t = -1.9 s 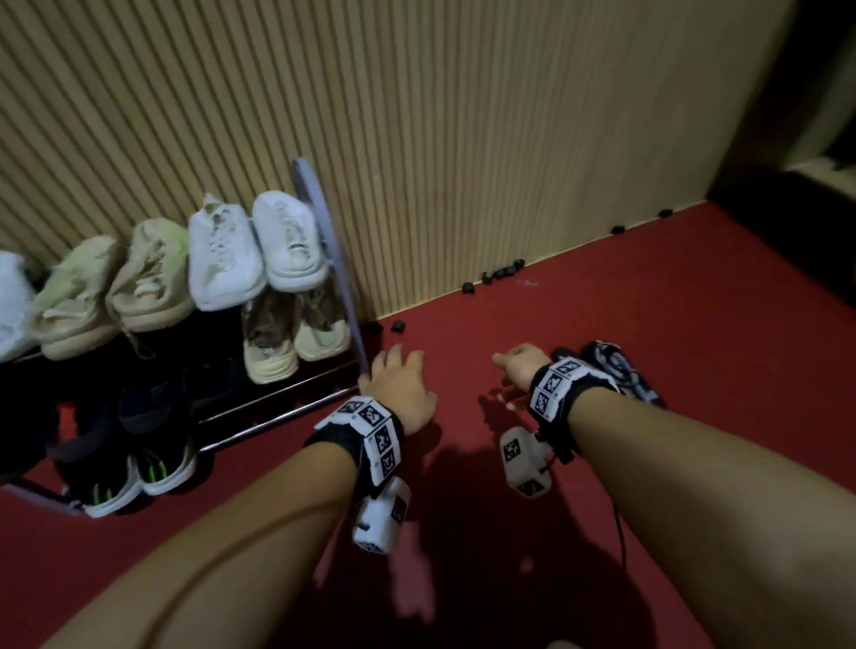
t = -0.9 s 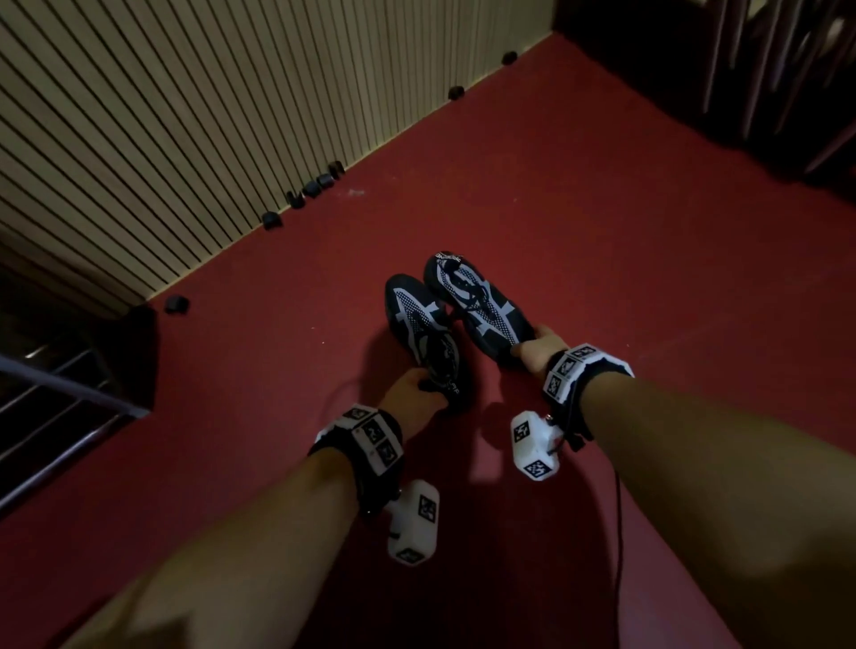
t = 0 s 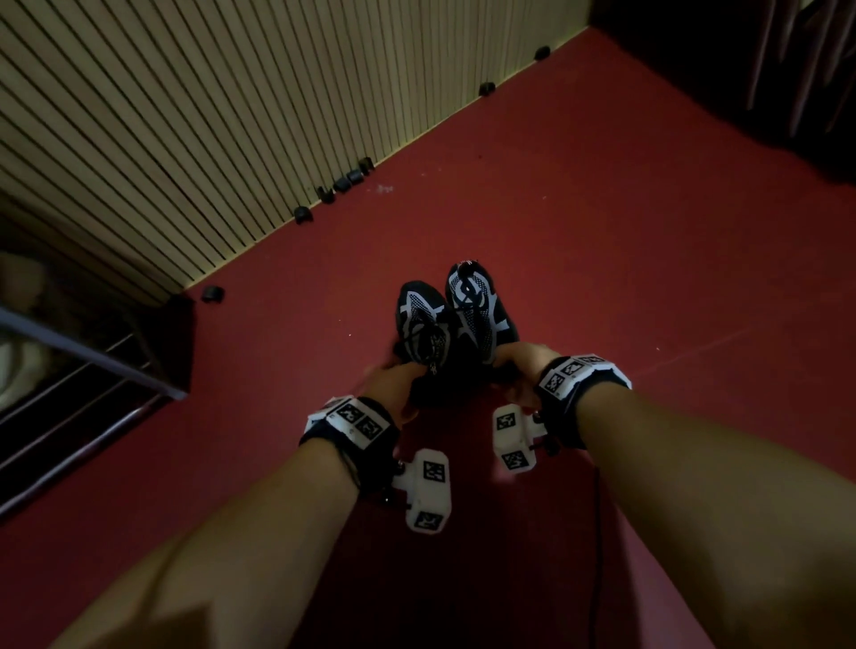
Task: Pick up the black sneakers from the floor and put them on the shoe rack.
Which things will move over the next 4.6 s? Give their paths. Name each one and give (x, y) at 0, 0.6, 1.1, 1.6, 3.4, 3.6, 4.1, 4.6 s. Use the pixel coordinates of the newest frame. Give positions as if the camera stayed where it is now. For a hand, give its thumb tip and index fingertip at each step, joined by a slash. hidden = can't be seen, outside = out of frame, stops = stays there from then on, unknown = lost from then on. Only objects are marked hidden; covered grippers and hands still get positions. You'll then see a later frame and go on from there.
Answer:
black sneaker with white pattern: (424, 335) (121, 502) outside outside outside outside outside hidden
black sneaker with white pattern: (480, 314) (229, 401) outside outside (58, 479) (62, 477) (42, 475) hidden
left hand: (425, 368)/(423, 372) (123, 498)/(114, 508) outside outside outside outside outside outside
right hand: (492, 369)/(493, 372) (260, 429)/(261, 463) outside outside (2, 499)/(42, 464) (28, 493)/(63, 449) outside/(44, 468) outside

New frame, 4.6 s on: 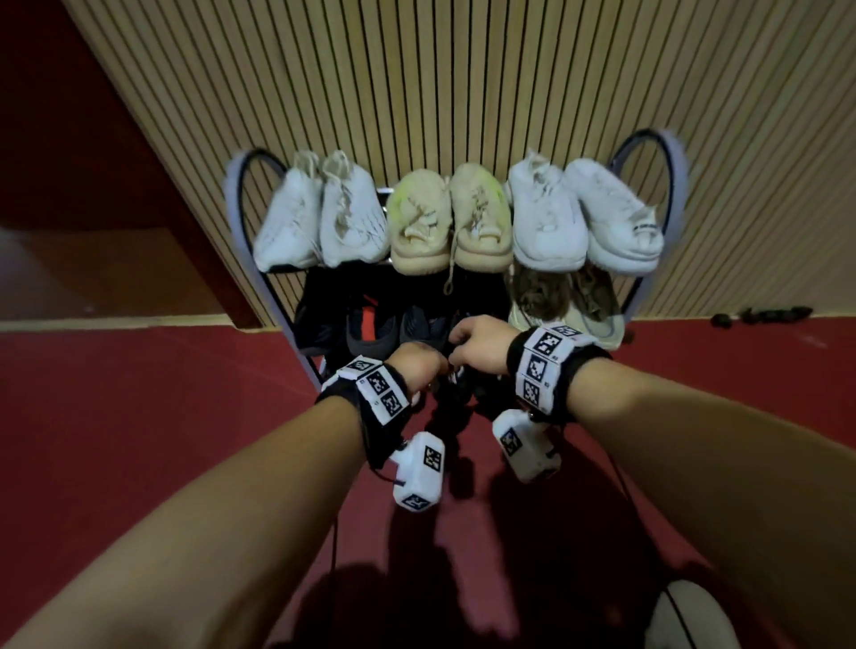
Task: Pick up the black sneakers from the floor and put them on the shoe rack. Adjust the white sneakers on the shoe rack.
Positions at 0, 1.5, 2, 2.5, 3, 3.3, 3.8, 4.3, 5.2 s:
white sneaker with green heel tag: (289, 217) (287, 214) (291, 216) (285, 211) (283, 200) (283, 181) (296, 82) (363, 27) (422, 177)
white sneaker with green heel tag: (352, 211) (350, 211) (349, 207) (346, 202) (354, 185) (357, 150) (411, 129) (385, 225) (335, 227)
left hand: (444, 373)/(450, 378) (305, 258)/(310, 258) (293, 262)/(267, 257) (331, 239)/(301, 245) (326, 226)/(314, 233) (327, 204)/(309, 202) (327, 149)/(303, 134) (284, 105)/(279, 88) (265, 96)/(258, 38)
right hand: (449, 361)/(449, 346) (361, 261)/(351, 240) (361, 252)/(349, 244) (356, 248)/(339, 210) (358, 233)/(322, 200) (368, 217)/(326, 185) (351, 191)/(329, 148) (444, 84)/outside (437, 220)/(415, 199)

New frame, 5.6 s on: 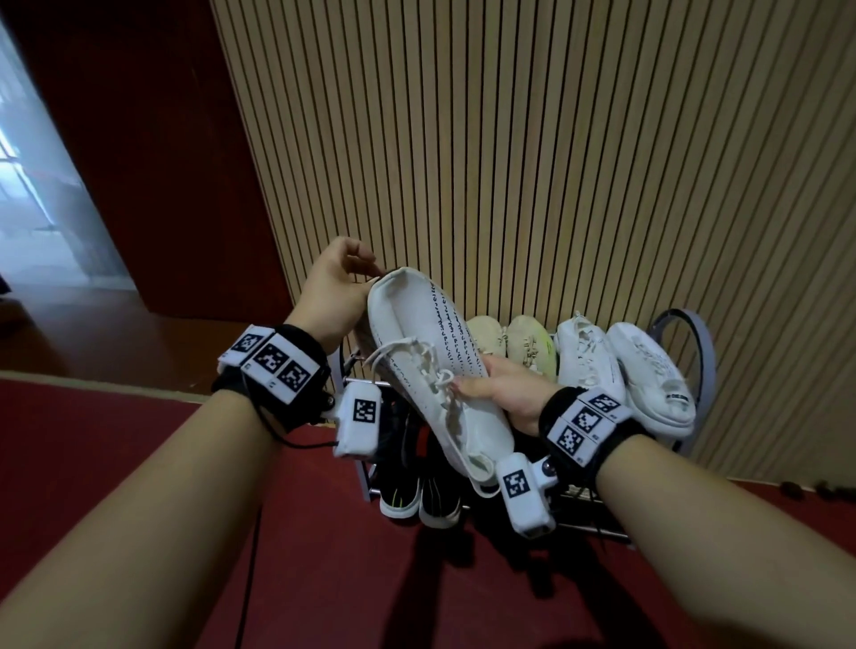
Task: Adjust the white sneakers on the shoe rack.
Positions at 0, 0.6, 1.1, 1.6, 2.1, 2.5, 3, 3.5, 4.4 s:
white sneaker with green heel tag: (439, 375) (409, 341) (392, 331) (405, 339) (398, 345) (398, 345) (404, 343) (406, 346) (444, 344)
white sneaker with green heel tag: (397, 360) (376, 354) (363, 350) (371, 358) (369, 350) (368, 351) (371, 344) (371, 343) (373, 352)
left hand: (389, 284)/(372, 258) (366, 326)/(366, 327) (368, 373)/(357, 359) (343, 372)/(347, 361) (356, 368)/(361, 365) (383, 392)/(372, 381) (381, 383)/(361, 369) (384, 379)/(356, 363) (494, 393)/(495, 368)
right hand: (450, 389)/(445, 372) (421, 352)/(415, 348) (412, 335)/(394, 336) (419, 350)/(415, 343) (386, 380)/(403, 355) (395, 393)/(410, 374) (396, 390)/(406, 370) (399, 394)/(407, 372) (527, 414)/(521, 372)

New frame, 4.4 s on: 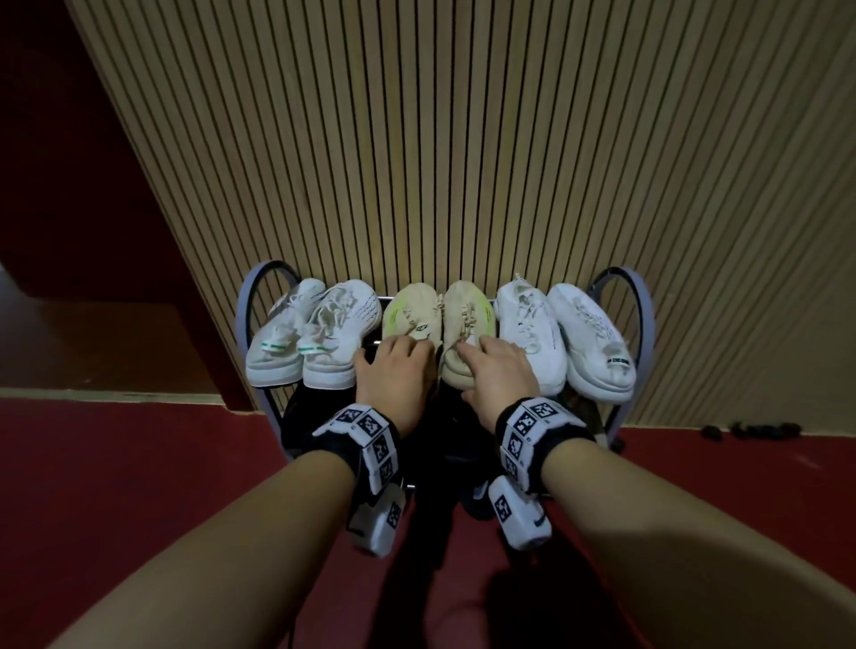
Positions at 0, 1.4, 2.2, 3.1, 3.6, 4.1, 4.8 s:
plain white knit sneaker: (530, 332) (532, 330) (563, 245) (535, 241) (488, 268) (520, 302) (536, 328)
plain white knit sneaker: (591, 341) (606, 335) (654, 355) (824, 401) (824, 401) (824, 401) (623, 331)
left hand: (428, 371)/(429, 343) (524, 385)/(531, 381) (512, 244)/(548, 211) (496, 243)/(462, 187) (528, 268)/(486, 279) (530, 291)/(533, 307) (570, 369)/(540, 345)
right hand: (465, 391)/(458, 344) (571, 405)/(557, 380) (598, 345)/(626, 269) (580, 296)/(629, 270) (530, 327)/(526, 290) (557, 334)/(553, 318) (585, 393)/(590, 360)

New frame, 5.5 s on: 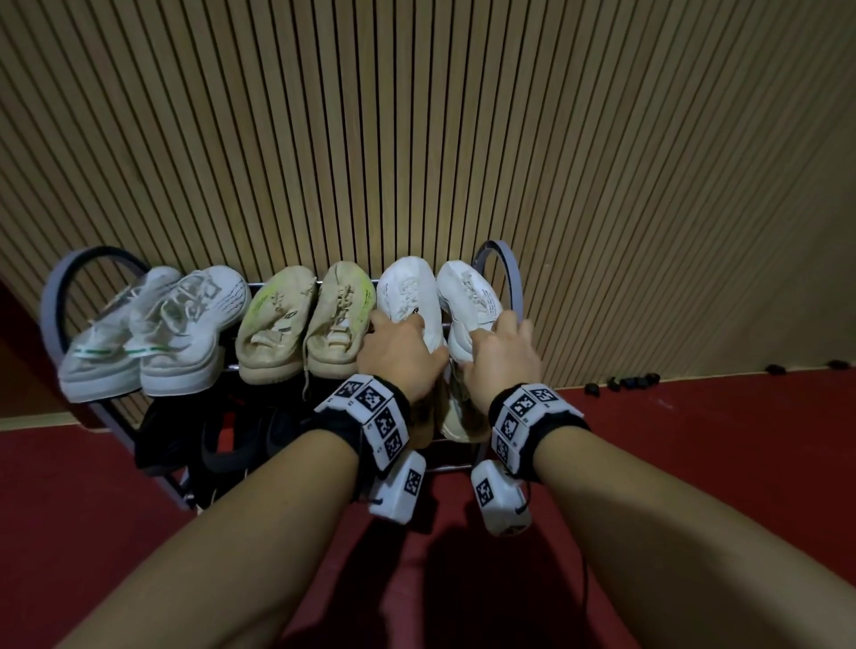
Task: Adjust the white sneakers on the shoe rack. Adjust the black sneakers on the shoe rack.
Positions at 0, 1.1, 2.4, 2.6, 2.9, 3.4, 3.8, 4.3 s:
black sneaker with red stripe: hidden hidden hidden hidden (191, 458) (189, 449) (222, 423) (225, 412)
left hand: (444, 346)/(418, 328) (442, 344)/(414, 335) (370, 418)/(352, 372) (297, 455)/(282, 413) (158, 500)/(148, 468) (97, 526)/(112, 478) (160, 488)/(163, 458) (161, 483)/(174, 449)
right hand: (466, 361)/(477, 349) (467, 365)/(476, 351) (387, 380)/(379, 325) (344, 409)/(325, 347) (244, 457)/(223, 405) (228, 470)/(215, 432) (230, 491)/(205, 456) (220, 493)/(195, 460)

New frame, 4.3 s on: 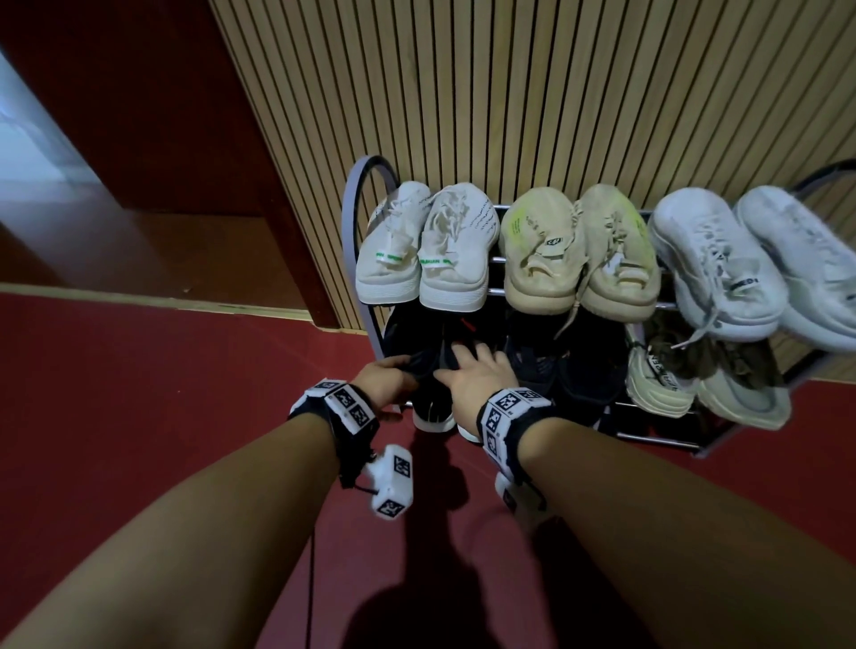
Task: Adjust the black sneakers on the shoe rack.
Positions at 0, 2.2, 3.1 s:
black sneaker with red stripe: (411, 340) (376, 419) (480, 456)
black sneaker with red stripe: (469, 335) (467, 422) hidden
left hand: (415, 389)/(420, 360) (302, 318)/(313, 312) (384, 407)/(394, 395)
right hand: (463, 411)/(437, 374) (454, 457)/(454, 386) (513, 481)/(511, 471)

